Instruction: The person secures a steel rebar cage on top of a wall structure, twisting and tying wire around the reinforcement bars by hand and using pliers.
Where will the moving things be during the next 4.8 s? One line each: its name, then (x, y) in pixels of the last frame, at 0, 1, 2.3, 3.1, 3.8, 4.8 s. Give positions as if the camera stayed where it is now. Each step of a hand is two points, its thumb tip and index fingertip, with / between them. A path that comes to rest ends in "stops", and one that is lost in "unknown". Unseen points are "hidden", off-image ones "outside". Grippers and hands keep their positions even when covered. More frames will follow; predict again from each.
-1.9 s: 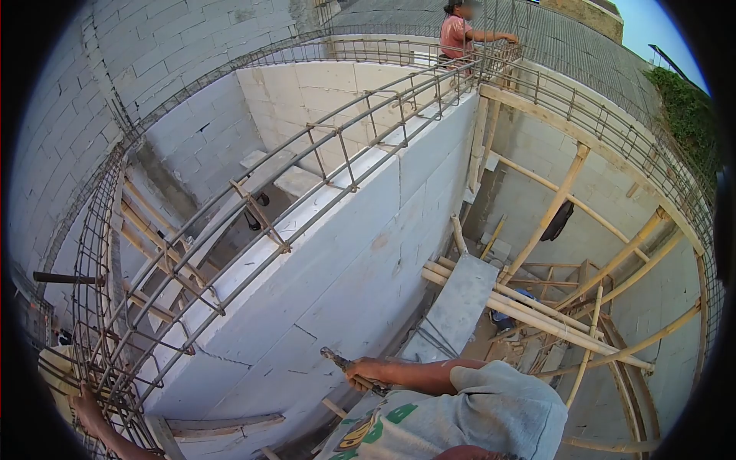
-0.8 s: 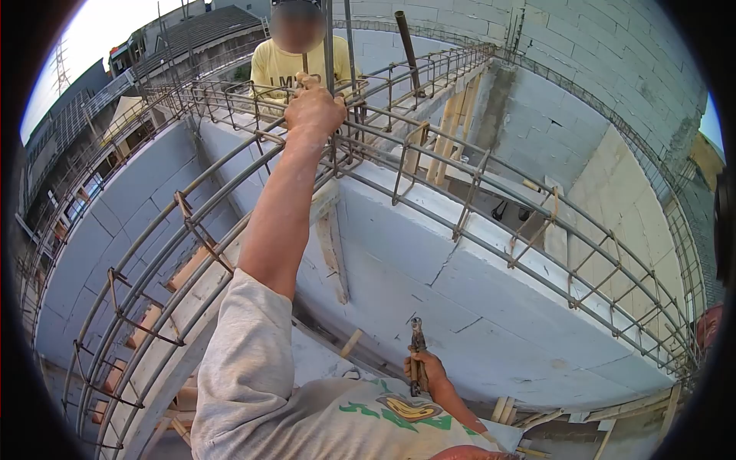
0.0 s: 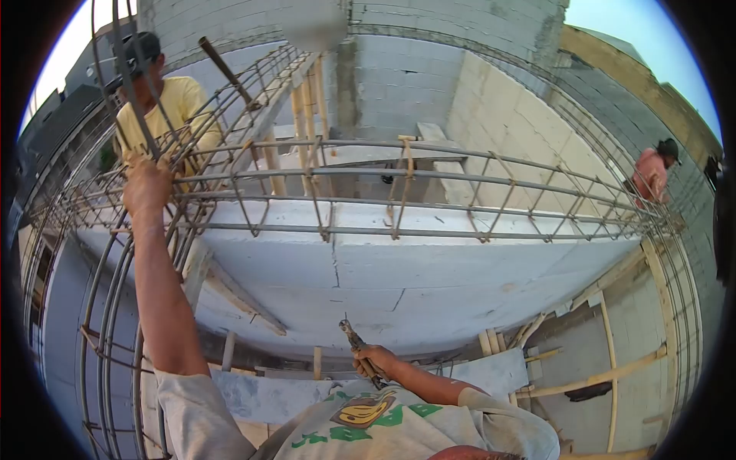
long-handled wire-tying pliers: (361, 351) (345, 360) (360, 364) (351, 369) (340, 371) (337, 369)
left hand: (163, 156)/(126, 154) (155, 146)/(129, 140) (168, 154)/(144, 150) (168, 169)/(150, 169) (175, 173)/(156, 172) (170, 176)/(161, 172)
right hand: (356, 355)/(353, 356) (339, 359)/(336, 363) (352, 363)/(350, 367) (346, 371)/(342, 367) (338, 373)/(333, 369) (333, 373)/(330, 376)

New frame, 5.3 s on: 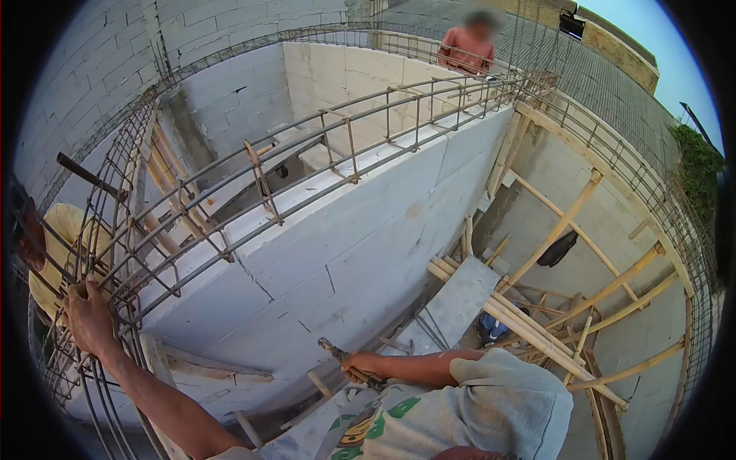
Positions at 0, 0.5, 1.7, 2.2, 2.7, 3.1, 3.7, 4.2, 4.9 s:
long-handled wire-tying pliers: (348, 362) (348, 362) (381, 328) (353, 335) (309, 368) (298, 365) (301, 357) (299, 352) (288, 293)
left hand: (85, 279)/(81, 293) (85, 281)/(81, 294) (90, 290)/(80, 289) (246, 343)/(240, 346) (275, 382)/(284, 361) (270, 380)/(268, 363) (264, 364)/(269, 354) (268, 349)/(269, 343) (240, 358)/(248, 356)
right hand: (341, 366)/(345, 374) (341, 366)/(346, 371) (378, 331)/(375, 334) (358, 340)/(347, 343) (322, 369)/(306, 386) (309, 364)/(297, 387) (314, 354)/(297, 370) (313, 360)/(306, 360) (302, 319)/(272, 302)

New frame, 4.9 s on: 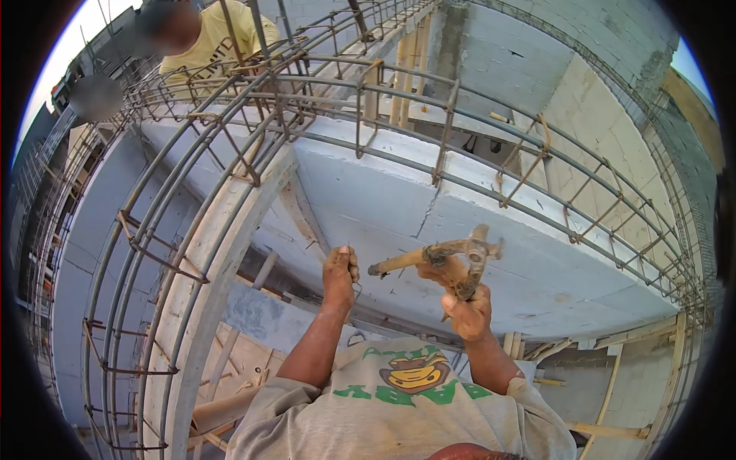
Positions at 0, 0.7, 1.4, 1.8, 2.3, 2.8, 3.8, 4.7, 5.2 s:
long-handled wire-tying pliers: (451, 261) (675, 172) (568, 150) (548, 188) stops
thin piece of tie wire: (354, 282) (362, 273) (346, 276) (354, 259) (361, 251) (357, 272) (340, 249) (323, 277) (311, 279)
left hand: (344, 247)/(351, 253) (348, 235)/(356, 243) (328, 243)/(339, 249) (333, 223)/(346, 229) (335, 216)/(346, 220) (333, 222)/(342, 229) (285, 226)/(302, 229) (288, 235)/(300, 237) (256, 225)/(267, 228)
right hand: (444, 297)/(436, 256) (685, 158)/(671, 144) (562, 139)/(566, 138) (548, 167)/(569, 144) (370, 271)/(366, 267) (375, 293)/(377, 303) (367, 248)/(364, 254) (343, 294)/(344, 292) (331, 289)/(327, 300)

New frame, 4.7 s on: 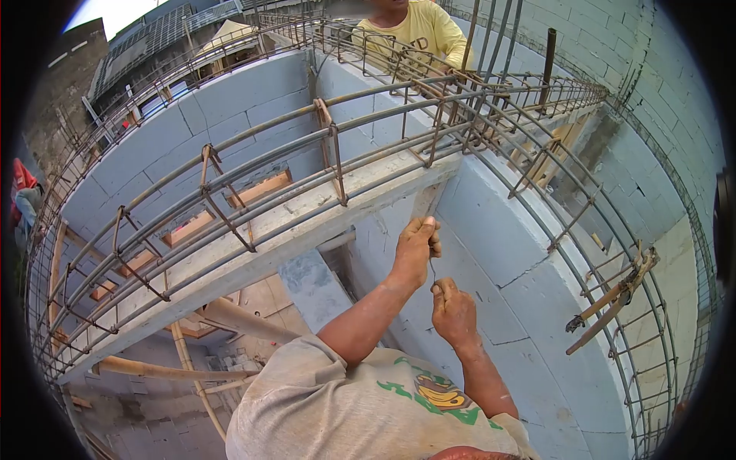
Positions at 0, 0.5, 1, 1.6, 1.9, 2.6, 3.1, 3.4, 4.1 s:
thin piece of tie wire: (432, 267) (438, 258) (443, 262) (499, 277) (504, 284) (481, 278) (484, 270) (473, 268) hidden
left hand: (431, 218)/(437, 226) (424, 192)/(433, 200) (441, 198)/(447, 209) (513, 225)/(515, 233) (517, 238)/(519, 240) (486, 223)/(495, 230) (495, 221)/(497, 227) (488, 220)/(489, 225) (430, 214)/(430, 222)
right hand: (436, 290)/(437, 290) (444, 276)/(435, 282) (440, 271)/(438, 277) (495, 291)/(489, 297) (500, 301)/(492, 307) (475, 293)/(471, 299) (479, 289)/(477, 291) (465, 291)/(466, 291) (579, 72)/(574, 79)

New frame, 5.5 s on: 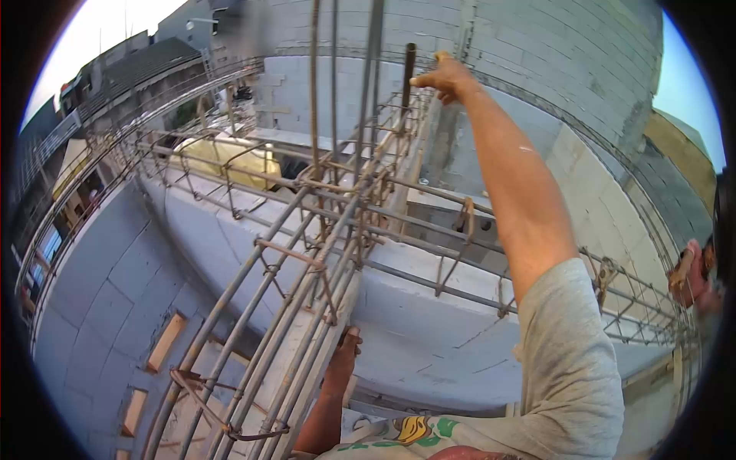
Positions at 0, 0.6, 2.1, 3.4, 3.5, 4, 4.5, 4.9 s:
dark steel pipe: (408, 78) (430, 49) hidden (700, 273) (702, 273) (697, 272) (693, 271) (690, 270)
rebar bending tool with chrome handle: hidden hidden hidden (541, 216) (541, 216) (541, 216) (506, 190) (520, 162)
left hand: (356, 328)/(358, 332) (350, 332)/(350, 337) (425, 346)/(441, 341) (483, 225)/(464, 207) (482, 224)/(466, 204) (536, 237)/(520, 244) (535, 239)/(520, 250) (544, 244)/(525, 251)
right hand: (413, 82)/(439, 60) (406, 44)/(407, 47) unknown

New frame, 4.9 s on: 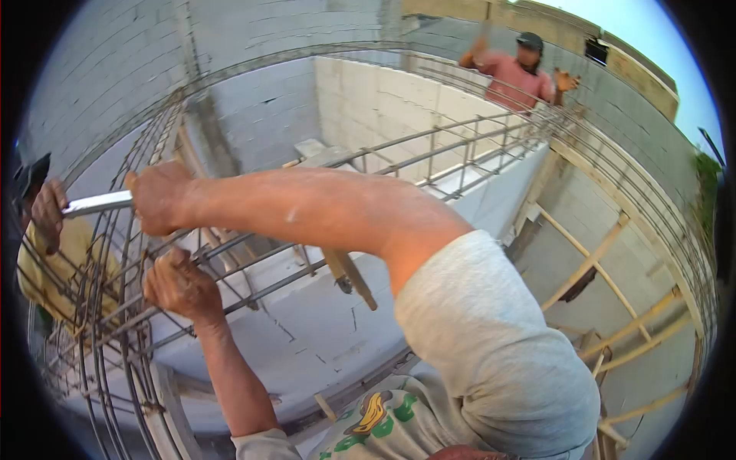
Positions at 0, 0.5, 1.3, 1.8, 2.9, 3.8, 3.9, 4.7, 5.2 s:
thin piece of tie wire: hidden hidden hidden hidden hidden (129, 349) (121, 337) hidden hidden
rebar bending tool with chrome handle: (129, 199) (244, 59) (583, 125) (563, 118) hidden hidden hidden hidden hidden
left hand: (176, 247)/(184, 260) (176, 249)/(183, 255) (174, 247)/(178, 249) (167, 250)/(165, 254) (173, 289)/(185, 270) (134, 371)/(126, 354) (134, 373)/(121, 361) (77, 385)/(72, 383) (87, 332)/(84, 331)
right hand: (153, 216)/(146, 190) (233, 85)/(227, 80) (577, 94)/(578, 107) (555, 105)/(555, 109) (499, 20)/(501, 15) (148, 325)/(149, 322) (132, 287)/(132, 282) (79, 326)/(77, 311) (83, 313)/(90, 296)

